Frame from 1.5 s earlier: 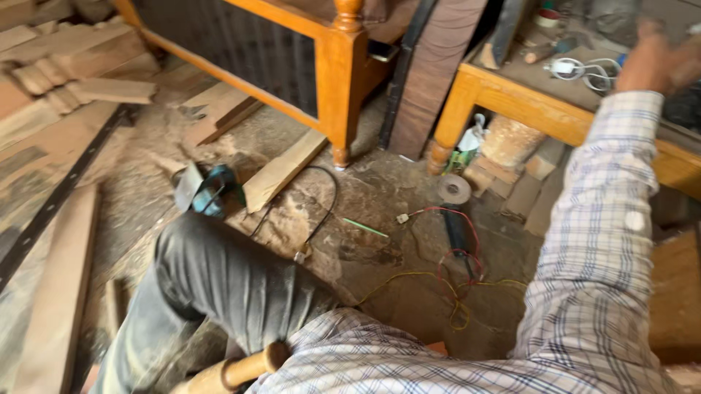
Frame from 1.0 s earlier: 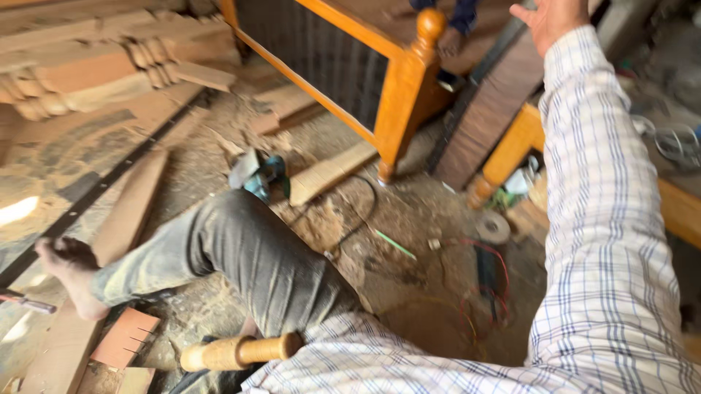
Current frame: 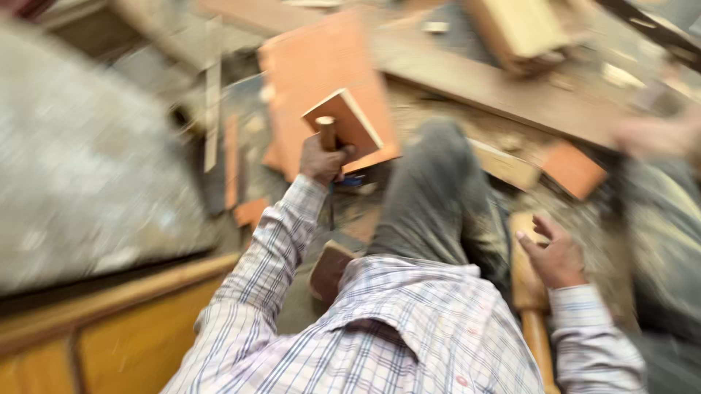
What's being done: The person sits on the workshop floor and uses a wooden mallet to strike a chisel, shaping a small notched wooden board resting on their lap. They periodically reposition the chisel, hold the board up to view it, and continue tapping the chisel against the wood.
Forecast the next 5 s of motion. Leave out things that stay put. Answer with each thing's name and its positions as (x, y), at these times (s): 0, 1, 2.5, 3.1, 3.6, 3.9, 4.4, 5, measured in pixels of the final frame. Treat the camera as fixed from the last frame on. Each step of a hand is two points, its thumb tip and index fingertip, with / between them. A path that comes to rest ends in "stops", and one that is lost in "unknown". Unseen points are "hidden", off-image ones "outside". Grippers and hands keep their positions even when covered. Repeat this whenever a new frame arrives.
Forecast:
wooden mallet: (529, 287) (529, 287) (529, 287) (529, 287) (529, 287) (524, 241) (523, 249) (529, 249)
wooden-handled chisel: (328, 148) (240, 212) (244, 193) (480, 125) (471, 113) (489, 123) (515, 137) (508, 136)
small orange board with saw slits: hidden hidden (234, 144) (561, 137) (508, 170) (514, 174) stops
small orange board with cut-out notch: (344, 125) (268, 236) stops
left hand: (349, 153)/(345, 149) (258, 216)/(242, 220) (243, 155)/(246, 155) (514, 157)/(499, 108) (476, 124)/(488, 110) (527, 145)/(528, 135) (521, 157)/(520, 153) (514, 148)/(517, 139)
right hand: (521, 242)/(536, 221) (487, 245)/(504, 222) (491, 239)/(507, 222) (524, 163)/(539, 161) (510, 199)/(542, 178) (488, 259)/(526, 230) (503, 288)/(545, 262) (516, 294)/(550, 271)

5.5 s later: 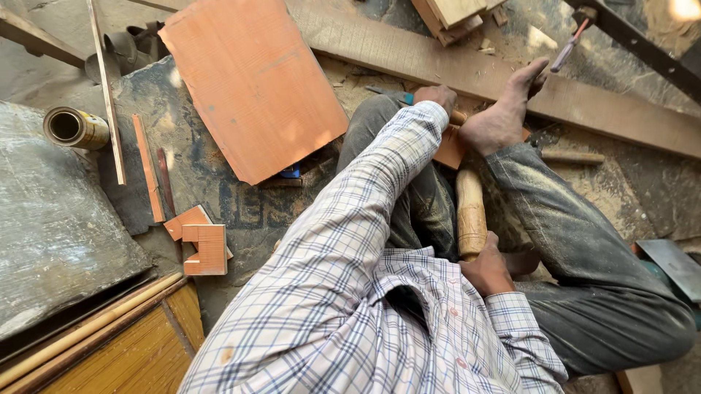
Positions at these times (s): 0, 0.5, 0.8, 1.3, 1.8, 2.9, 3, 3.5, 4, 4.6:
wooden mallet: (471, 219) (480, 221) (491, 246) (531, 268) (532, 261) (512, 173) (582, 170) (520, 175) (527, 214) (539, 215)
wooden-handled chisel: (438, 111) (438, 109) (462, 68) (476, 106) (477, 105) (483, 121) (489, 118) (496, 128) (464, 80) (480, 109)
left hand: (447, 111)/(446, 107) (443, 123)/(441, 109) (484, 75)/(471, 62) (502, 123)/(479, 118) (502, 125)/(480, 117) (495, 147)/(504, 134) (498, 146)/(514, 129) (494, 150)/(508, 138) (500, 97)/(491, 95) (503, 136)/(488, 123)
right hand: (458, 261)/(487, 236) (459, 264)/(488, 233) (467, 283)/(480, 253) (497, 319)/(506, 316) (498, 315)/(507, 310) (493, 254)/(497, 241) (532, 262)/(532, 258) (478, 264)/(480, 251) (488, 288)/(490, 280) (492, 288)/(494, 280)

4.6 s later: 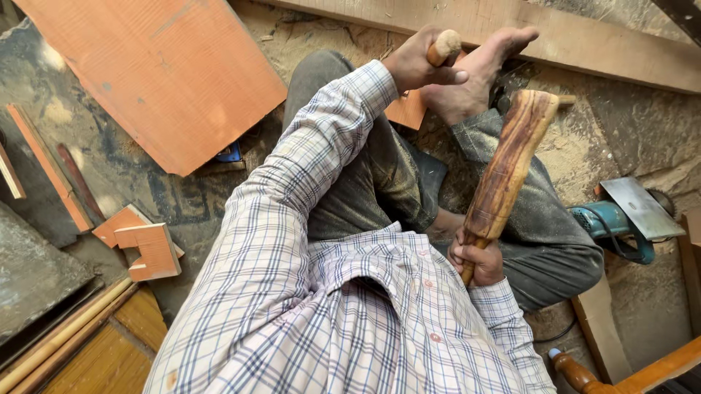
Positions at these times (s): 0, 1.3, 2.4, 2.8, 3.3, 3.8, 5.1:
wooden mallet: (506, 177) (498, 160) (684, 230) (463, 140) (495, 171) (498, 171) (505, 181)
wooden-handled chisel: (440, 50) (439, 47) (440, 64) (438, 60) (436, 55) (427, 46) (423, 78)
left hand: (467, 82)/(450, 67) (462, 67)/(445, 53) (457, 90)/(445, 74) (458, 70)/(460, 53) (454, 78)/(447, 59) (450, 73)/(431, 62) (447, 104)/(440, 87)
right hand: (460, 249)/(462, 240) (451, 245)/(454, 235) (487, 174)/(496, 159) (436, 246)/(436, 224) (445, 258)/(451, 248) (443, 257)/(447, 249) (447, 262)/(450, 255)

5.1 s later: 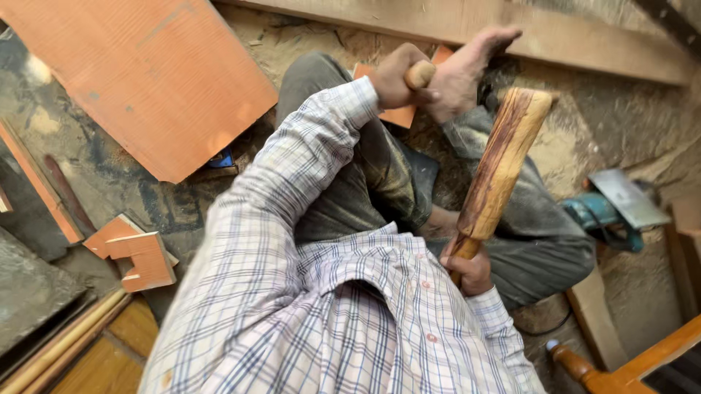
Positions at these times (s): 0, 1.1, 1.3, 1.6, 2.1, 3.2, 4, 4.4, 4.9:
wooden mallet: (501, 175) (496, 172) (581, 163) (644, 244) (514, 143) (478, 130) (661, 220) (498, 125) (561, 139)
wooden-handled chisel: (416, 77) (415, 43) (430, 73) (430, 79) (428, 31) (437, 58) (435, 72) (432, 44) (418, 37)
left hand: (441, 102)/(433, 85) (438, 80)/(426, 64) (435, 98)/(433, 73) (437, 102)/(434, 82) (450, 56)/(440, 43) (461, 45)/(461, 32) (451, 96)/(446, 67) (455, 74)/(448, 57) (446, 64)/(427, 54)
right hand: (447, 257)/(450, 250) (447, 258)/(449, 246) (485, 257)/(485, 254) (548, 228)/(538, 213) (447, 248)/(451, 244) (441, 246)/(443, 239) (447, 104)/(458, 100) (447, 242)/(450, 236) (464, 252)/(468, 244)

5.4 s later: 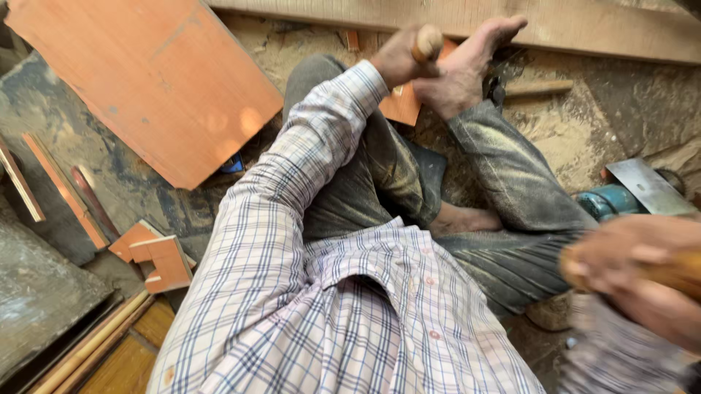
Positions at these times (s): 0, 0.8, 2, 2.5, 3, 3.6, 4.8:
wooden mallet: (652, 274) (535, 128) (636, 230) (494, 109) (676, 244) (511, 126) (539, 88)
wooden-handled chisel: (424, 47) (443, 75) (430, 56) (438, 61) (437, 56) (431, 64) (421, 51)
left hand: (446, 79)/(438, 59) (460, 86)/(458, 76) (444, 82)/(439, 58) (452, 80)/(449, 45) (450, 86)/(452, 54) (445, 61)/(445, 44) (435, 81)/(434, 62)
right hand: (538, 59)/(538, 51) (458, 241)/(464, 233) (493, 157)/(509, 128) (434, 231)/(441, 213) (518, 206)/(513, 201) (450, 238)/(453, 228) (499, 221)/(499, 219)

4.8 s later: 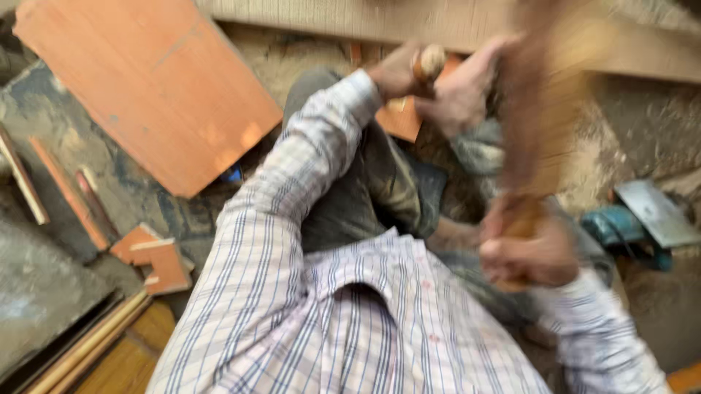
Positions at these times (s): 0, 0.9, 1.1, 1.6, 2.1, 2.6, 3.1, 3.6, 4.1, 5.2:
wooden mallet: (542, 115) (496, 149) (512, 163) (554, 132) (570, 144) (478, 116) (464, 136) (539, 125) (530, 118) (605, 218)
wooden-handled chisel: (426, 65) (430, 52) (425, 58) (425, 90) (423, 71) (433, 87) (423, 66) (412, 44) (405, 59) (430, 87)
left hand: (439, 96)/(439, 76) (433, 86)/(428, 69) (439, 89)/(431, 71) (447, 113)/(433, 96) (453, 98)/(430, 87) (463, 107)/(462, 87) (457, 111)/(460, 86) (441, 47)/(424, 58) (437, 63)/(428, 72) (444, 111)/(436, 81)
right hand: (494, 246)/(495, 244) (438, 267)/(445, 256) (443, 273)/(451, 263) (463, 252)/(472, 244) (482, 238)/(489, 227) (476, 245)/(479, 238) (459, 261)/(462, 246) (471, 263)/(480, 251) (488, 232)/(499, 233) (496, 227)/(503, 224)

